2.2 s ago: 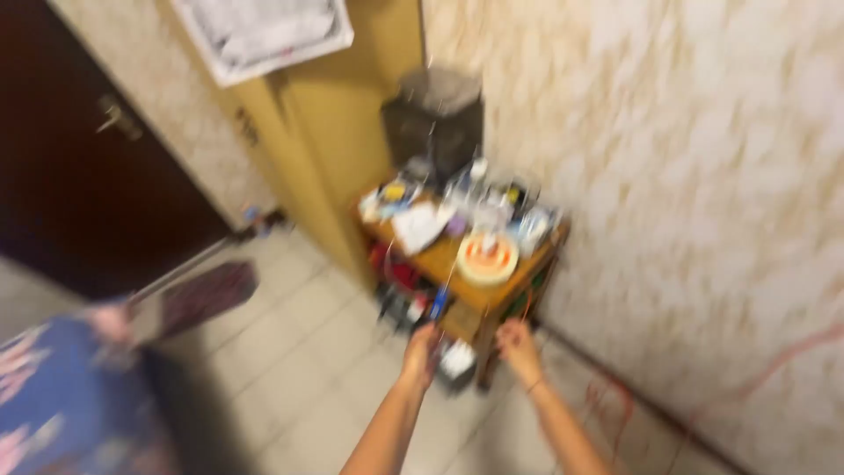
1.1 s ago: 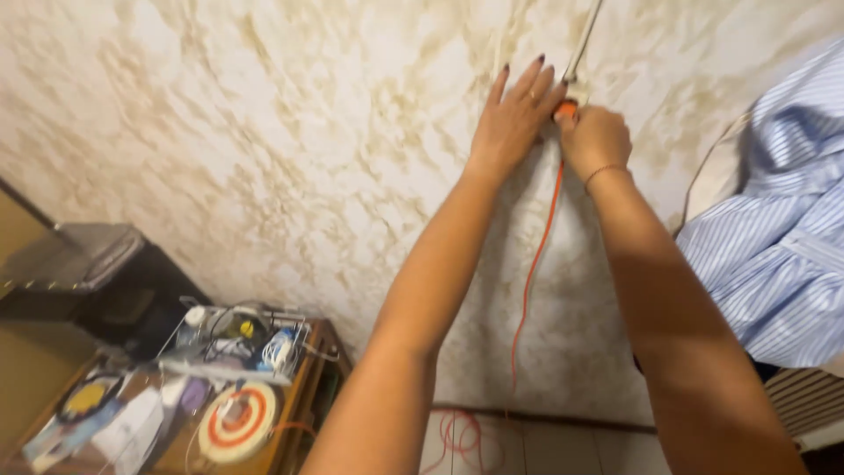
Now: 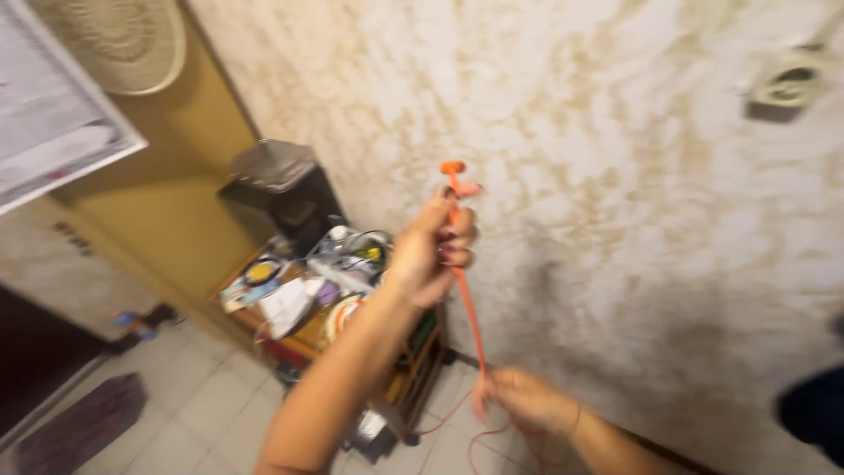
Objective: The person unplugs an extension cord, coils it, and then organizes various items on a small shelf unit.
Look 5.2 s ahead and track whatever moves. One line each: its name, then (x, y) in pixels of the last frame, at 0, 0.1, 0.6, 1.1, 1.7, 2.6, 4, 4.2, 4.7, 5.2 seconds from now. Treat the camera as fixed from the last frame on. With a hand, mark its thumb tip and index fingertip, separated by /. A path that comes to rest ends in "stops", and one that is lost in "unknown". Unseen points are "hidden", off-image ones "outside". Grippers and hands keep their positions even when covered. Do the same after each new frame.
orange extension cord: (464, 288) (423, 309) (498, 214) (417, 252) (429, 241) (421, 274) (368, 175) (386, 219) (372, 255) (359, 229)
left hand: (450, 196)/(474, 191) (387, 195)/(409, 194) (410, 190)/(426, 179) (315, 134)/(317, 140) (386, 212)/(412, 216) (413, 271)/(438, 292) (311, 144)/(334, 176) (340, 221)/(345, 261) (386, 246)/(402, 259) (316, 215)/(329, 228)
right hand: (476, 386)/(476, 407) (486, 397)/(492, 420) (458, 170)/(460, 175) (439, 364)/(450, 381) (433, 248)/(423, 242) (442, 258)/(437, 262) (404, 330)/(398, 322) (420, 348)/(423, 359) (378, 265)/(368, 232) (415, 371)/(420, 401)

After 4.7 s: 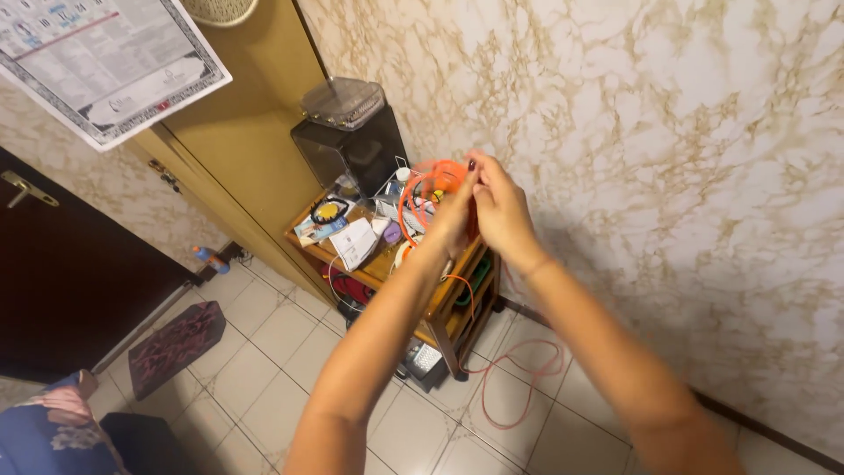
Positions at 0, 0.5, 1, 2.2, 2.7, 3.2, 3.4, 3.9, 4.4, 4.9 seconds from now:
orange extension cord: (438, 195) (426, 166) (445, 215) (440, 219) (367, 229) (446, 219) (423, 177) (440, 241) (434, 198) (378, 165)
left hand: (482, 169)/(490, 187) (447, 117)/(454, 132) (487, 181)/(493, 200) (468, 196)/(481, 207) (398, 204)/(399, 218) (461, 185)/(469, 203) (419, 126)/(422, 143) (478, 202)/(476, 223) (471, 175)/(469, 178) (390, 121)/(392, 129)
right hand: (476, 186)/(467, 153) (498, 296)/(502, 323) (486, 188)/(483, 167) (467, 250)/(463, 224) (555, 297)/(553, 298) (465, 241)/(465, 220) (488, 275)/(489, 283) (494, 180)/(495, 181) (477, 173)/(470, 155) (496, 291)/(493, 295)

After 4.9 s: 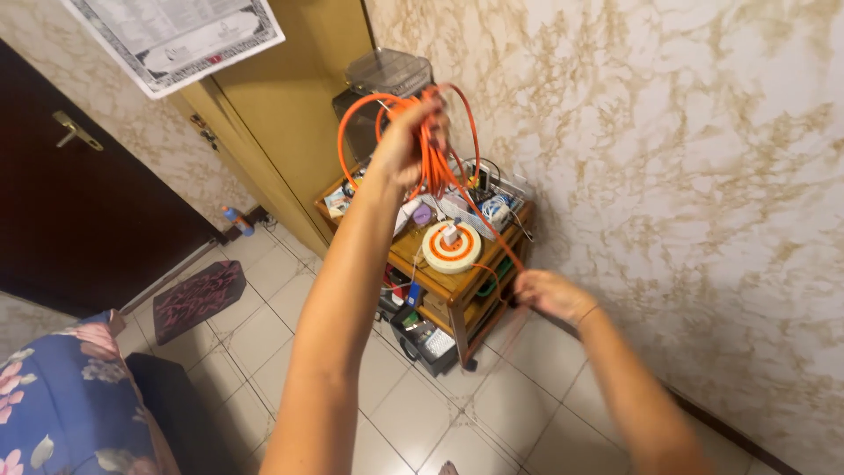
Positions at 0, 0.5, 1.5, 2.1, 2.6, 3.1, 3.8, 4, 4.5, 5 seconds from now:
orange extension cord: (419, 142) (480, 172) (432, 173) (491, 190) (437, 166) (387, 150) (438, 219) (432, 194) (452, 244) (430, 230)
left hand: (440, 96)/(441, 104) (531, 175)/(520, 179) (469, 151)/(466, 157) (532, 202)/(529, 191) (458, 127)/(454, 142) (397, 111)/(398, 119) (474, 180)/(487, 191) (434, 158)/(439, 167) (473, 250)/(471, 236) (460, 201)/(468, 209)
right hand: (521, 283)/(517, 287) (516, 134)/(524, 116) (568, 265)/(569, 264) (513, 158)/(529, 131) (475, 257)/(473, 235) (488, 331)/(484, 332) (472, 221)/(469, 201) (457, 280)/(461, 268) (544, 261)/(556, 269) (461, 241)/(462, 220)

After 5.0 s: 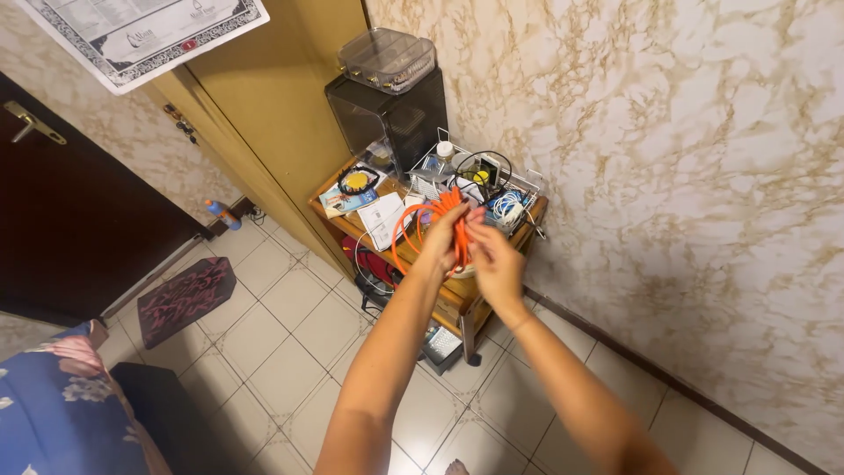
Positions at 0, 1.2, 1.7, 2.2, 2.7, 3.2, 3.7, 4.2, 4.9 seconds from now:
orange extension cord: (435, 231) (483, 291) (457, 293) (460, 260) (464, 277) (465, 282) (465, 288) (461, 284) (456, 251)
white charger with cable: (459, 237) (459, 237) (459, 237) (459, 237) (459, 237) (460, 239) (463, 243) (464, 220) (418, 197)
left hand: (467, 198)/(476, 206) (466, 288)/(478, 273) (463, 298)/(468, 293) (466, 259)/(479, 250) (472, 261)/(469, 260) (468, 246)/(461, 236) (468, 245)/(461, 244) (464, 226)/(461, 226) (425, 208)/(429, 203)
right hand: (471, 244)/(472, 221) (485, 267)/(492, 261) (451, 266)/(454, 254) (464, 229)/(466, 224) (472, 245)/(474, 245) (467, 253)/(469, 252) (464, 259)/(467, 259) (461, 255)/(463, 258) (478, 221)/(474, 226)

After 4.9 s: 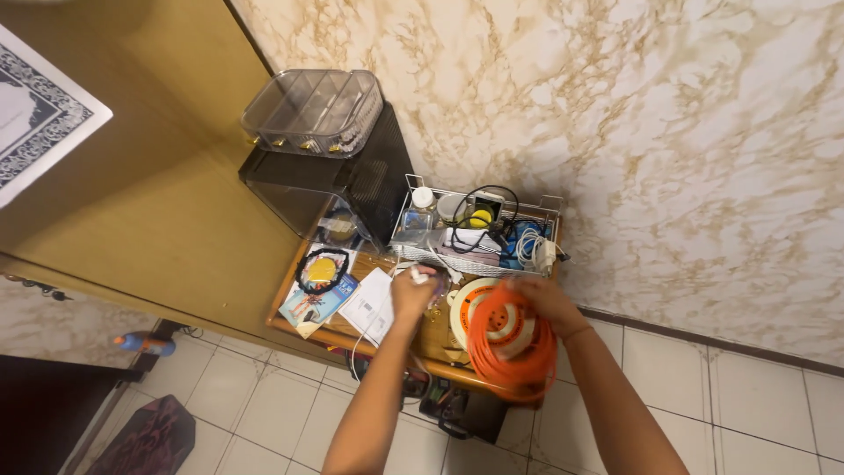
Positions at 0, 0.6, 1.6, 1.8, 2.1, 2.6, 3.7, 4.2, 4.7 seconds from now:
orange extension cord: (509, 339) (495, 321) stops
white charger with cable: (421, 276) (457, 318) (450, 391) (447, 398) (438, 386) (446, 349) (304, 362) (279, 360) (350, 426)
left hand: (434, 285)/(436, 276) (473, 325)/(468, 321) (470, 376)/(457, 373) (463, 385)/(457, 380) (440, 361)/(441, 361) (430, 336)/(449, 318) (297, 288)/(327, 267) (287, 292)/(302, 255) (340, 389)/(390, 362)
right hand: (511, 281)/(506, 286) (523, 282)/(536, 286) (483, 383)/(477, 382) (509, 360)/(507, 363) (557, 297)/(555, 306) (445, 354)/(446, 330) (326, 342)/(319, 301) (337, 355)/(331, 371) (326, 326)/(332, 329)

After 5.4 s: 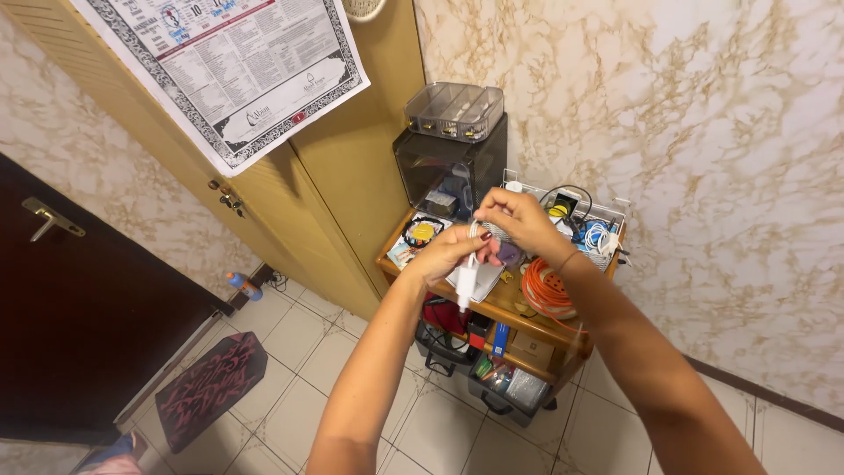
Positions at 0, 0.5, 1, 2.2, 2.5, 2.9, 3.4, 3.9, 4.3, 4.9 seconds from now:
white charger with cable: (467, 274) (460, 270) (474, 253) (492, 280) (498, 264) (494, 266) (504, 256) (513, 267) (495, 235) (493, 236)
left hand: (491, 235)/(496, 251) (481, 240)/(474, 261) (481, 218)/(488, 201) (496, 225)/(509, 246) (492, 231)/(493, 234) (477, 237)/(484, 243) (489, 233)/(492, 240) (505, 240)/(510, 244) (488, 210)/(485, 216) (481, 211)/(482, 214)
right hand: (479, 216)/(480, 218) (485, 256)/(487, 255) (494, 262)/(495, 261) (506, 235)/(496, 243) (506, 229)/(504, 238) (522, 242)/(517, 251) (530, 226)/(520, 224) (511, 242)/(510, 238) (514, 239)/(512, 225) (530, 246)/(528, 240)

